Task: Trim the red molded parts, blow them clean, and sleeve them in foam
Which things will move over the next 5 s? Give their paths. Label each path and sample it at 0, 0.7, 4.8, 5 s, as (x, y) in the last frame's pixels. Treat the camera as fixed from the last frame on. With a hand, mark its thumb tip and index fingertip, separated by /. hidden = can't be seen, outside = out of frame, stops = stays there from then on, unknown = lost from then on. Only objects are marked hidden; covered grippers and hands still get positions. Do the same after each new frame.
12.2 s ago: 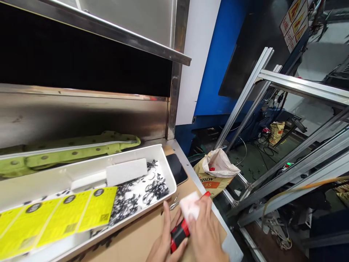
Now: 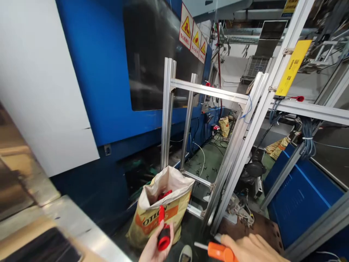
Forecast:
red and black molded part: (163, 231) (194, 227) hidden (186, 214)
orange air blow gun: (221, 252) (221, 226) (274, 124) (274, 124)
left hand: (167, 225)/(169, 221) (194, 245)/(191, 230) unknown
right hand: outside/(221, 249) (225, 238)/(228, 237) (198, 173)/(192, 173) (194, 178)/(187, 178)

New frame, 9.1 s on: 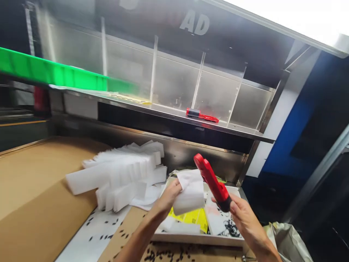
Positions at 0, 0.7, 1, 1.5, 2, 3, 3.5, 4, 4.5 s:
red and black molded part: (213, 183) (227, 169) (226, 166) (233, 173) (233, 209) (228, 203) (226, 207) (231, 202) (232, 217)
white foam sleeve: (189, 191) (213, 204) (224, 195) (222, 204) (210, 187) (211, 184) (213, 189) (224, 195) (221, 204)
left hand: (190, 176)/(192, 178) (217, 191)/(217, 189) (215, 184)/(227, 196) (228, 197)/(228, 199) (211, 186)/(214, 183) (208, 183)/(224, 188) (215, 191)/(222, 187) (228, 199)/(234, 197) (227, 206)/(229, 203)
right hand: (232, 204)/(217, 200) (241, 184)/(229, 189) (239, 182)/(229, 185) (245, 192)/(244, 184) (251, 232)/(252, 222) (245, 226)/(247, 215) (242, 227)/(244, 217) (243, 224)/(249, 215) (251, 218)/(247, 209)

